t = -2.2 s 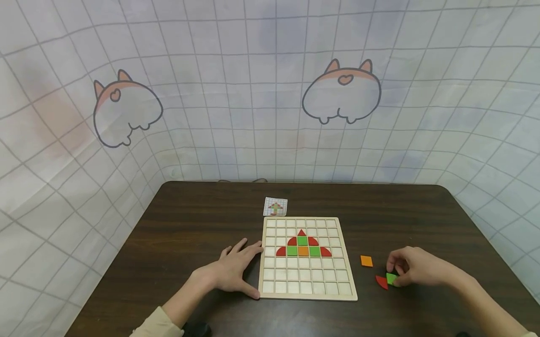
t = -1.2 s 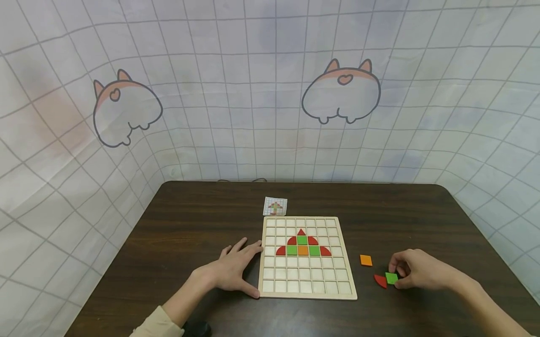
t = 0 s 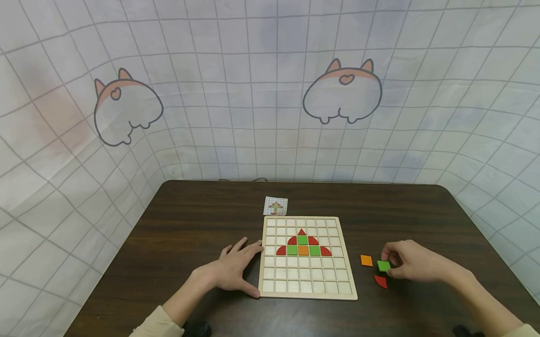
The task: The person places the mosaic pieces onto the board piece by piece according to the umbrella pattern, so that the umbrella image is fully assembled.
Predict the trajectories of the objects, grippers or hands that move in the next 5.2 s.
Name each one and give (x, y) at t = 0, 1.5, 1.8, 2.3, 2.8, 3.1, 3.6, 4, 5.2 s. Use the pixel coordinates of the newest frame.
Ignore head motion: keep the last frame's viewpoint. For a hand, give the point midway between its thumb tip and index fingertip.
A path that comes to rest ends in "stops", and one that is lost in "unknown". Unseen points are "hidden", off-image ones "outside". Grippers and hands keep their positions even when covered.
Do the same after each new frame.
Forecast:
green square tile: (384, 266) (317, 257) (313, 259) (305, 261) stops
orange square tile: (366, 260) (366, 260) (366, 260) (366, 260) (366, 260) (366, 260) (366, 260) (366, 260) (342, 258)
right hand: (378, 264) (317, 254) (313, 255) (306, 257) (315, 253) (333, 248) (356, 251) (363, 259) (339, 256)

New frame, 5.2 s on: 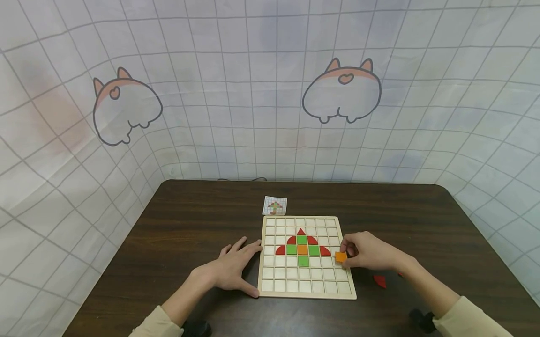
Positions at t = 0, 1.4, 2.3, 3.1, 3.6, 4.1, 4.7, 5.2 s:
orange square tile: (341, 257) (303, 272) stops
red quarter-circle tile: (407, 273) (407, 273) (407, 273) hidden hidden (405, 273) (403, 274) (396, 271)
right hand: (338, 255) (304, 270) (322, 265) (354, 260) (373, 262) (396, 264) (398, 269) (387, 266)

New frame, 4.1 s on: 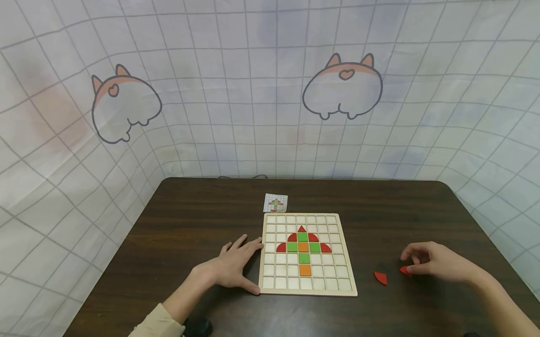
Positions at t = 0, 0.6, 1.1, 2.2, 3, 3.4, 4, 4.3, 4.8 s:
red quarter-circle tile: (406, 271) (404, 271) (397, 268) (396, 268) (387, 264) (357, 266) (328, 272) (320, 275) (309, 282)
right hand: (397, 261) (399, 266) (388, 264) (390, 265) (377, 261) (351, 263) (324, 270) (317, 274) (307, 279)

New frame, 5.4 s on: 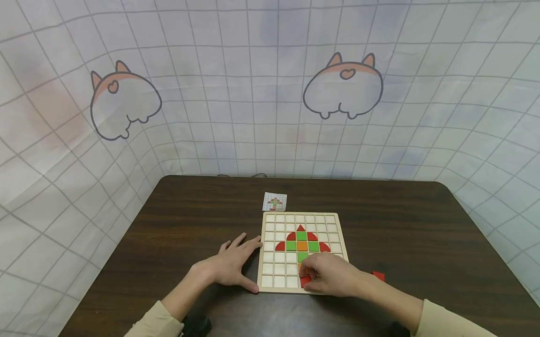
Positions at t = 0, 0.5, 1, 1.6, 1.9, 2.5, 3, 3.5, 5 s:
red quarter-circle tile: (380, 275) (380, 275) (380, 275) (380, 275) (380, 275) (379, 275) (378, 275) (371, 266) (309, 269)
right hand: (302, 279) (303, 279) (326, 263) (356, 261) (365, 266) (373, 274) (373, 274) (366, 266) (309, 267)

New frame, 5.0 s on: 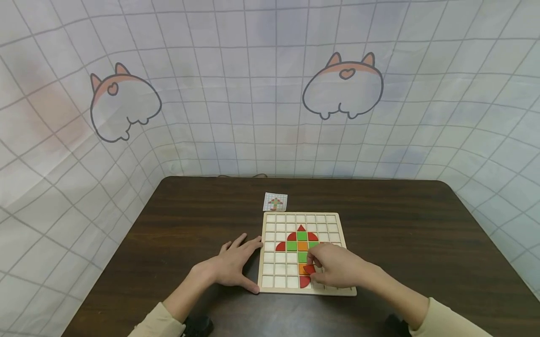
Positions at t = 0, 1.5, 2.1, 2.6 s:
red quarter-circle tile: (309, 270) (293, 280) stops
right hand: (309, 267) (293, 279) stops

